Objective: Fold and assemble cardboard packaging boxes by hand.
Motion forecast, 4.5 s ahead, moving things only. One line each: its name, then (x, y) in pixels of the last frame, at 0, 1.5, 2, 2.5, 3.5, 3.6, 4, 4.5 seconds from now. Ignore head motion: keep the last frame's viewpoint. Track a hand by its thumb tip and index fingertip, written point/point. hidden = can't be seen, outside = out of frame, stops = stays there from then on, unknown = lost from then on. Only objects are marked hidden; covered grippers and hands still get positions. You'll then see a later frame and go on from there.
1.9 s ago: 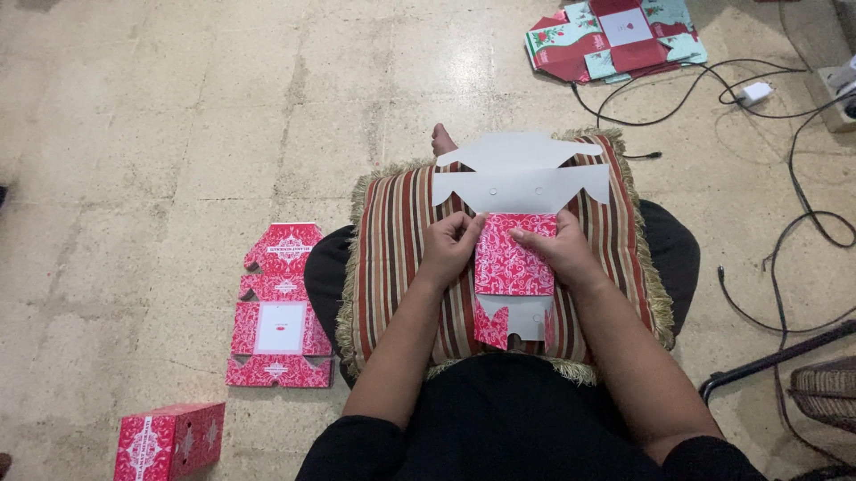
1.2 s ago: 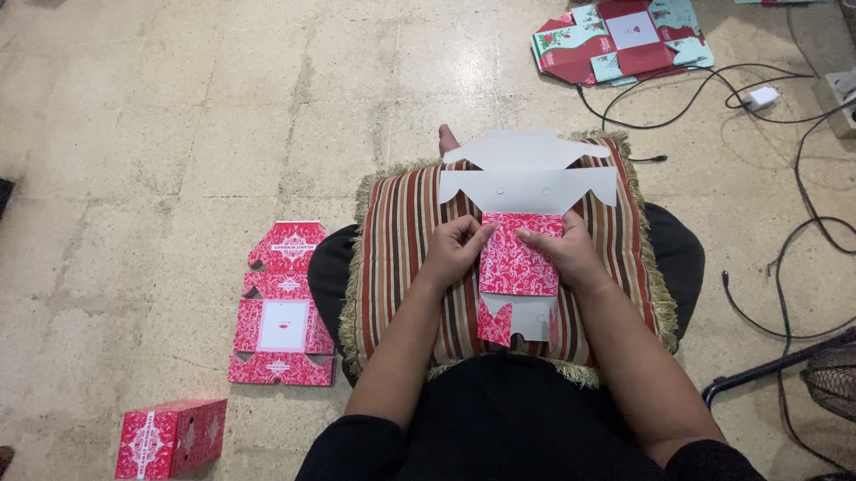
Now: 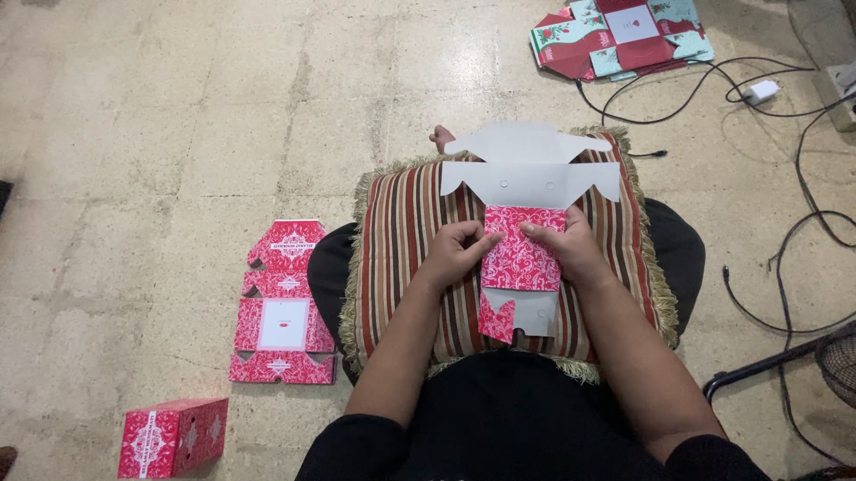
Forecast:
pink patterned cardboard box: (522, 243) (526, 234) (528, 233) (529, 233) (512, 243) (509, 243) (504, 250) (498, 247)
left hand: (501, 235)/(486, 255) (503, 258)/(481, 273) (503, 266)/(484, 275) (506, 272)/(485, 280) (521, 248)/(501, 248) (519, 248)/(500, 247) (507, 229)/(492, 240) (503, 223)/(484, 239)
right hand: (524, 225)/(537, 207) (532, 216)/(541, 196) (534, 215)/(544, 198) (534, 213)/(543, 197) (525, 220)/(530, 226) (547, 208)/(536, 224) (532, 205)/(532, 229) (527, 205)/(525, 229)

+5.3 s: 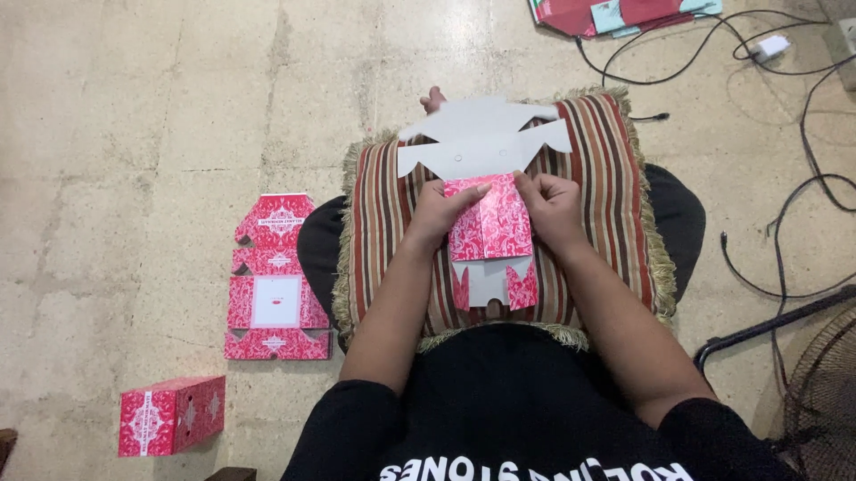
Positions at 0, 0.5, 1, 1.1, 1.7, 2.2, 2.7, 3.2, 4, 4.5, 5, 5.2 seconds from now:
pink patterned cardboard box: (487, 214) (484, 211) (482, 217) (483, 217) (481, 206) (479, 209) (478, 206) (476, 203) (473, 200) (469, 191) (477, 194) (483, 190)
left hand: (492, 187)/(472, 206) (490, 187)/(472, 203) (490, 189)/(473, 203) (489, 188)/(473, 203) (482, 183)/(469, 198) (482, 182)/(470, 195) (476, 177)/(465, 192) (474, 174)/(465, 189) (466, 171)/(461, 185) (419, 151)/(446, 182) (438, 159)/(452, 197) (469, 205)/(447, 237)
right hand: (517, 173)/(526, 206) (513, 182)/(526, 210) (506, 200)/(523, 222) (506, 201)/(522, 222) (506, 205)/(522, 223) (504, 214)/(525, 230) (506, 221)/(525, 233) (506, 224)/(525, 238) (525, 207)/(523, 223) (546, 279)/(558, 165) (505, 250)/(532, 233) (524, 239)/(549, 225)

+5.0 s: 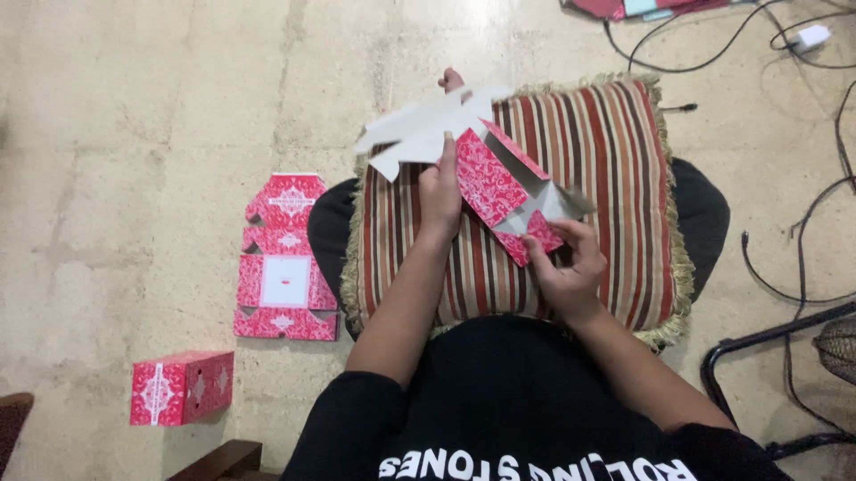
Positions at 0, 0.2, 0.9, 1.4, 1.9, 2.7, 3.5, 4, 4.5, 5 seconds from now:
pink patterned cardboard box: (495, 178) (502, 174) (512, 183) (519, 180) (518, 178) (529, 199) (520, 185) (527, 190) (533, 189) (535, 190)
left hand: (456, 139)/(468, 180) (486, 188)/(461, 221) (494, 201)/(488, 191) (506, 191)/(499, 190) (507, 251)/(481, 182) (479, 225)/(472, 191) (489, 250)/(480, 222) (492, 254)/(483, 225) (497, 248)/(485, 223) (491, 240)/(486, 221)
right hand: (520, 238)/(550, 221) (541, 227)/(569, 214) (569, 224)/(578, 224) (574, 214)/(583, 208) (587, 210)/(600, 213) (620, 246)/(658, 235) (525, 229)/(518, 238) (522, 231)/(525, 248) (524, 232)/(523, 248) (518, 236)/(520, 258)

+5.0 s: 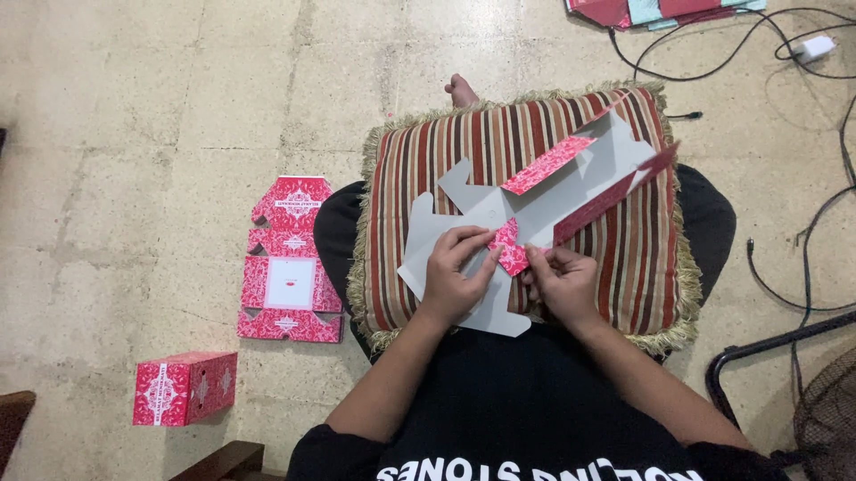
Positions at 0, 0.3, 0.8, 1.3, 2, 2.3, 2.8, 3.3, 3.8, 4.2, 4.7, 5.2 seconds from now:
pink patterned cardboard box: (543, 200) (543, 196) (542, 188) (541, 190) (529, 188) (538, 192) stops
left hand: (500, 250)/(494, 231) (503, 249)/(495, 231) (506, 256)/(495, 230) (515, 277)/(498, 231) (474, 205)/(466, 192) (496, 236)/(495, 229) (500, 242)/(501, 228) (437, 175)/(445, 178) (502, 210)/(498, 216) (501, 216)/(482, 228) (506, 204)/(482, 223) (495, 196)/(482, 210)
right hand: (526, 246)/(528, 268) (521, 252)/(525, 274) (513, 258)/(519, 274) (513, 262)/(520, 272) (515, 257)/(522, 264) (517, 262)/(522, 252) (506, 227)/(520, 228) (525, 227)/(536, 210) (518, 221)/(527, 207) (516, 220)/(529, 205) (516, 228)/(529, 211) (513, 229)/(529, 211)

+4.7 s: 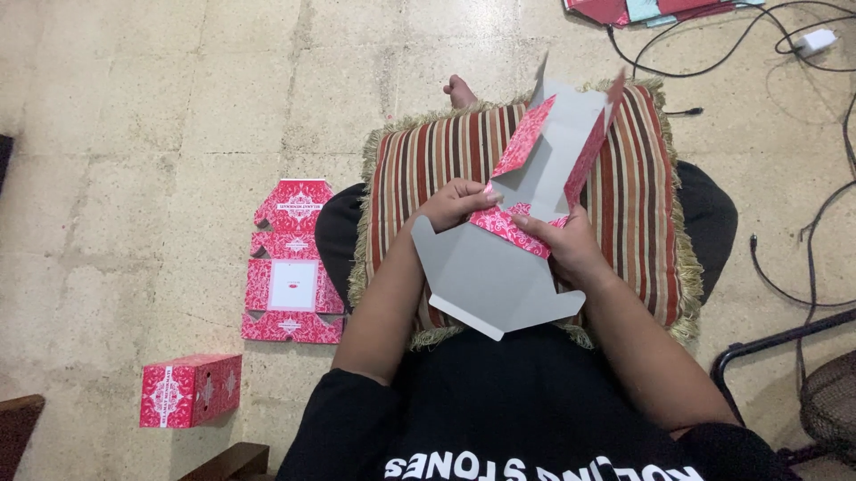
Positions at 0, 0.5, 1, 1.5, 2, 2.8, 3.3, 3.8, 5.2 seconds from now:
pink patterned cardboard box: (540, 182) (537, 182) (538, 183) (536, 181) (542, 180) (524, 178) stops
left hand: (502, 197)/(478, 216) (491, 189)/(478, 204) (483, 177)/(482, 196) (382, 171)/(389, 178) (527, 252)/(516, 232) (474, 239)/(479, 231) (504, 224)/(511, 216) (496, 210)/(492, 183) (517, 213)/(523, 198)
right hand: (511, 220)/(525, 203) (509, 221)/(524, 203) (513, 216)/(525, 206) (556, 203)/(534, 192) (578, 211)/(542, 187) (608, 173)/(621, 163) (591, 189)/(604, 183) (575, 185)/(586, 179) (565, 197)/(574, 197)

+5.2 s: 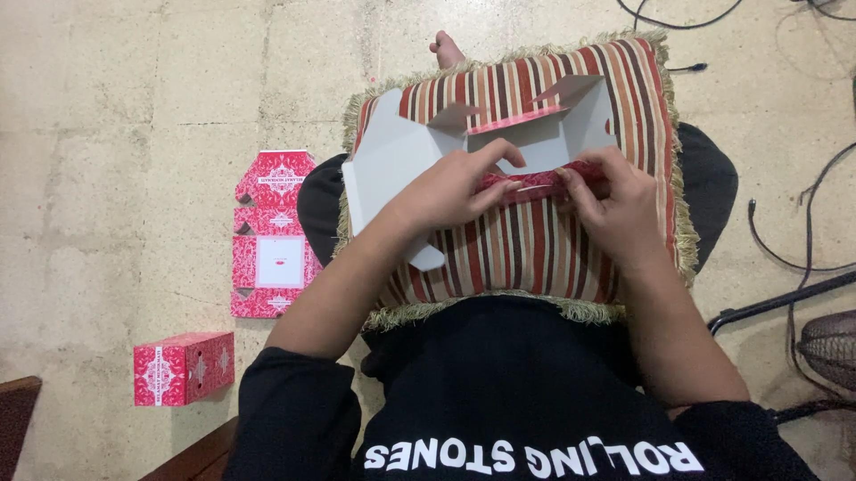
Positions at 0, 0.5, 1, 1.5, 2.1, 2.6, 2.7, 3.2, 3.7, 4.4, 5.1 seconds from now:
pink patterned cardboard box: (515, 152) (518, 153) (517, 154) (516, 156) (513, 162) (512, 160) (512, 161) (511, 161) (512, 163) (509, 215) (480, 201)
left hand: (513, 188)/(519, 171) (519, 188)/(515, 180) (520, 192)/(516, 186) (525, 203)/(526, 181) (495, 207)/(502, 200) (512, 198)/(520, 190) (512, 199)/(520, 191) (509, 196)/(518, 186) (495, 207)/(509, 202) (459, 205)/(475, 200) (496, 256)/(482, 207)
right hand: (565, 169)/(575, 168) (554, 183)/(568, 180) (548, 187)/(564, 184) (553, 191)/(544, 182) (547, 191)/(541, 190) (526, 211)/(537, 159) (521, 219)/(536, 152) (515, 233)/(539, 157) (548, 246)/(573, 186) (607, 189)/(609, 164) (533, 284)/(550, 192)

